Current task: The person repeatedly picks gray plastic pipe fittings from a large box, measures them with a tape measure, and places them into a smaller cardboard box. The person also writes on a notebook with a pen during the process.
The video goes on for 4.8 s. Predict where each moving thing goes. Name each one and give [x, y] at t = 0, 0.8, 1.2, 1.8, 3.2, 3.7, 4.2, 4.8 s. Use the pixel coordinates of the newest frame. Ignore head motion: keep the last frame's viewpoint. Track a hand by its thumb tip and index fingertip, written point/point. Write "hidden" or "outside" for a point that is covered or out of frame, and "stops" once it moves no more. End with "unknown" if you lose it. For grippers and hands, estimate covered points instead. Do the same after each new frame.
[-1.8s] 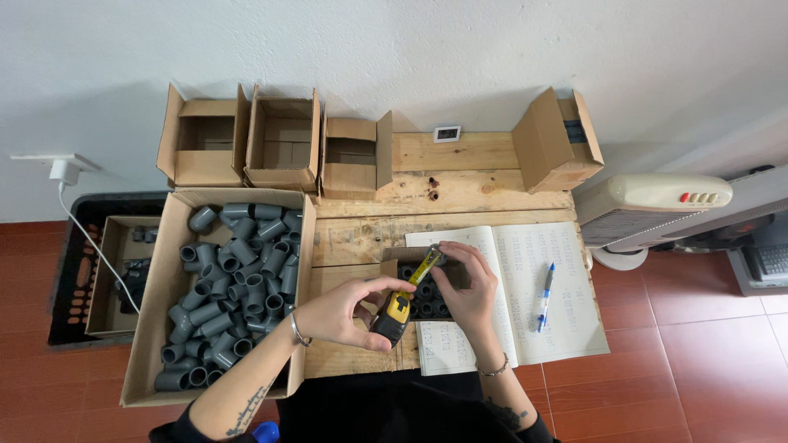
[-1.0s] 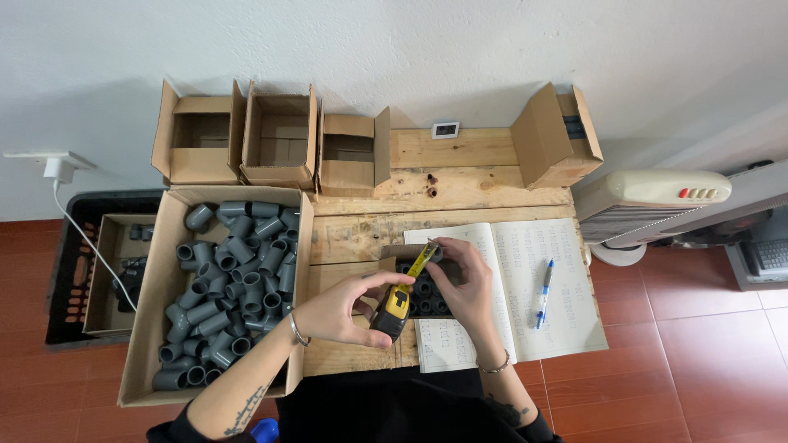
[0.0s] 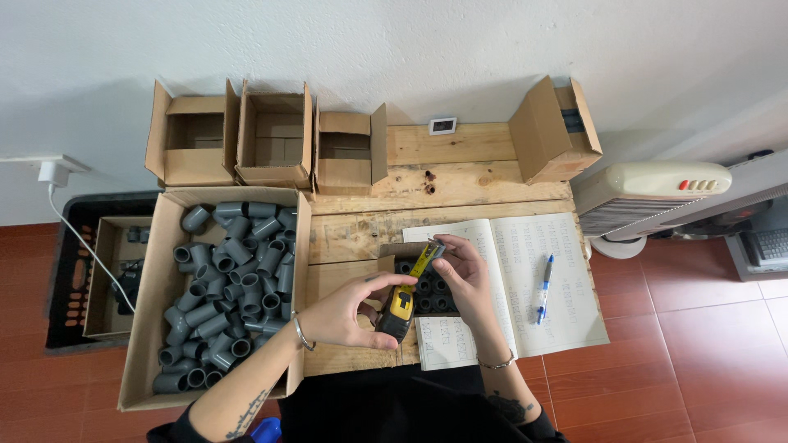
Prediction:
left hand: [400, 351]/[417, 283] [400, 347]/[416, 279] [399, 346]/[416, 279] [398, 347]/[416, 280] [398, 344]/[409, 263] stops
right hand: [434, 258]/[436, 237] [439, 257]/[442, 238] [453, 250]/[437, 234] [452, 253]/[433, 237] [434, 256]/[443, 240] [421, 263]/[438, 242] stops

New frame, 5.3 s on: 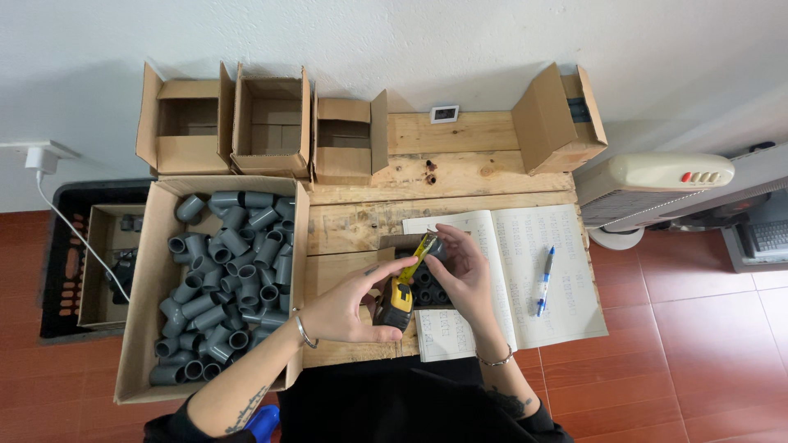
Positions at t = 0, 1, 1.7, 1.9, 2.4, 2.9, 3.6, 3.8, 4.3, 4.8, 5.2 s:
yellow and black tape measure: [395, 305] [396, 305] [396, 306] [397, 304] [355, 264] [343, 271] stops
gray plastic pipe fitting: [436, 246] [440, 248] [440, 247] [440, 245] [449, 243] [444, 255] [468, 269] [465, 270] [459, 273] stops
left hand: [403, 342]/[413, 260] [403, 339]/[414, 261] [403, 338]/[415, 263] [404, 340]/[417, 259] [371, 282]/[358, 235] [356, 288]/[351, 254] [404, 285]/[410, 281] [422, 291]/[418, 284] [436, 275]/[433, 283] [438, 282]/[436, 284] [439, 284]/[436, 281]
right hand: [427, 257]/[441, 224] [426, 254]/[436, 234] [426, 254]/[437, 233] [426, 253]/[438, 232] [446, 251]/[454, 227] [448, 260]/[452, 243] [459, 273]/[462, 264] [462, 276]/[462, 267] [465, 285]/[468, 277] stops

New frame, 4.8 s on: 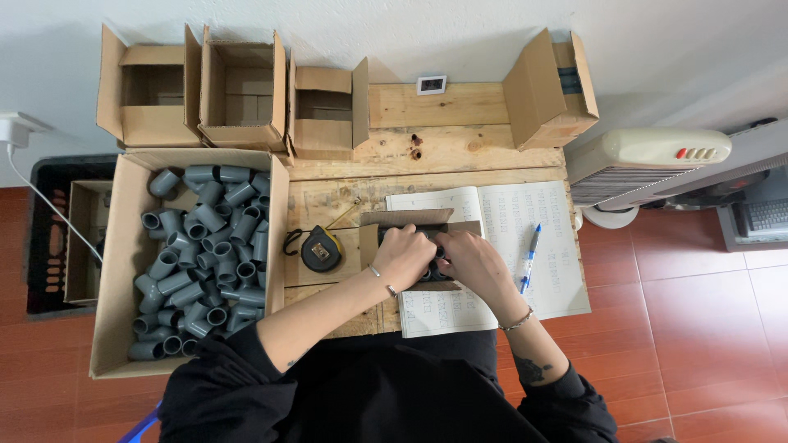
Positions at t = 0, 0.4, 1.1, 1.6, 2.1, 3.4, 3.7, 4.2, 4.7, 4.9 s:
blue and white pen: [529, 258] [529, 258] [529, 258] [529, 258] [529, 258] [534, 247] [606, 285] [609, 312] [605, 314] [598, 306]
left hand: [419, 259]/[417, 260] [420, 260]/[418, 258] [418, 253]/[421, 256] [418, 259]/[420, 258] [411, 257]/[415, 262] [408, 261]/[415, 253] [404, 252]/[413, 245] stops
right hand: [446, 265]/[445, 252] [448, 265]/[447, 253] [447, 265]/[446, 251] [445, 263]/[446, 250] [446, 261]/[446, 250] [525, 263]/[527, 241] [589, 282]/[604, 271] [594, 295]/[588, 300] [592, 296]/[583, 304] [584, 285]/[587, 283]

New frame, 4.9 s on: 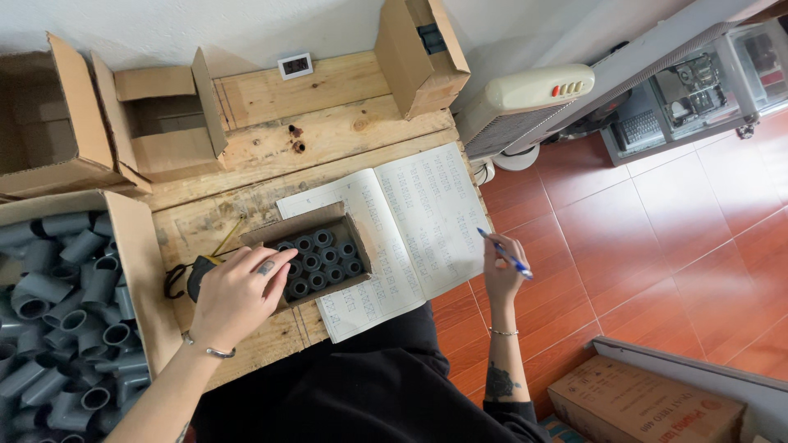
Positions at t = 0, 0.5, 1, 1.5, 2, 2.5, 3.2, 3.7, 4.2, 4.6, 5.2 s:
blue and white pen: [505, 253] [453, 227] stops
left hand: [285, 262]/[294, 258] [283, 264]/[291, 260] [271, 268]/[277, 265] [260, 285]/[264, 278] [63, 340]/[72, 333] [12, 389]/[16, 385] [10, 420]/[10, 423] [102, 385]/[103, 390] [102, 388]/[91, 348] [15, 374]/[24, 325] outside/[11, 376]
right hand: [488, 238]/[490, 235] [467, 221]/[450, 213] [444, 223]/[429, 212] [324, 250]/[304, 253] [316, 245]/[299, 247] stops

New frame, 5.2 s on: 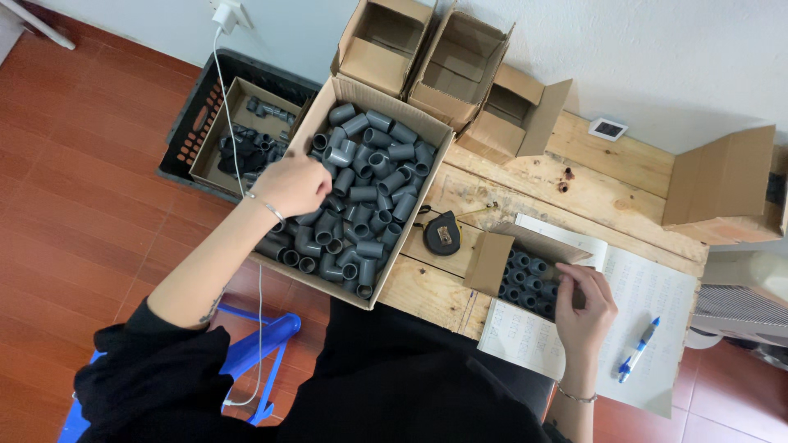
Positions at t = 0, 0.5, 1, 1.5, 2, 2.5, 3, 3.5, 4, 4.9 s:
yellow and black tape measure: [442, 234] [442, 234] [442, 234] [448, 239] [454, 245] [482, 232] [528, 268] [520, 274] stops
gray plastic pipe fitting: hidden hidden [340, 178] [557, 266] [580, 262] [574, 262] [572, 253] stops
left hand: [319, 191]/[320, 200] [347, 185]/[345, 188] [347, 189]/[338, 177] [539, 280]/[546, 259] [446, 253]/[457, 229] [487, 254]/[482, 213] [528, 299]/[548, 254] [518, 303]/[542, 262] stops
right hand: [570, 274]/[559, 267] [570, 276]/[560, 268] [576, 281]/[567, 273] [585, 275]/[568, 248] [572, 268]/[587, 251] [568, 270]/[586, 245] [562, 260]/[585, 245] stops

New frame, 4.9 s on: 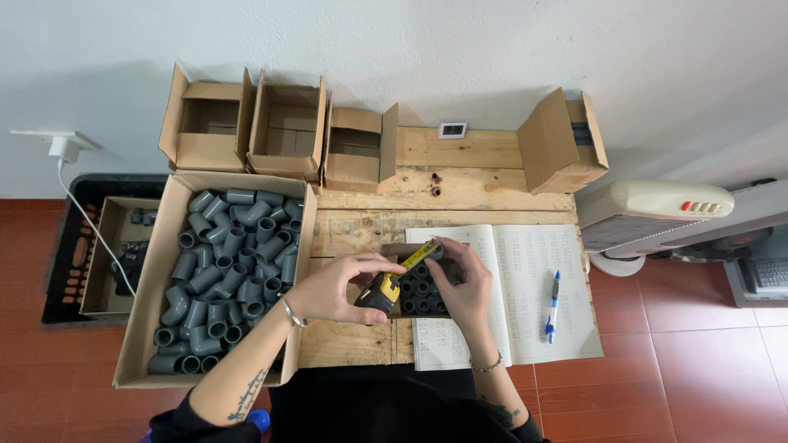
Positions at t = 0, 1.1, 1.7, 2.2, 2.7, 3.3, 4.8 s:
yellow and black tape measure: [379, 294] [393, 297] [392, 296] [394, 298] [397, 299] [397, 299] [407, 299]
left hand: [387, 323]/[403, 272] [393, 327]/[408, 272] [394, 328]/[409, 272] [395, 330]/[410, 273] [396, 333]/[412, 276] [396, 333]/[413, 277] [411, 331]/[424, 250]
right hand: [429, 260]/[441, 241] [436, 257]/[440, 234] [436, 256]/[440, 235] [459, 251]/[450, 233] [455, 251]/[441, 241] [455, 253]/[441, 243] [431, 258]/[448, 239]

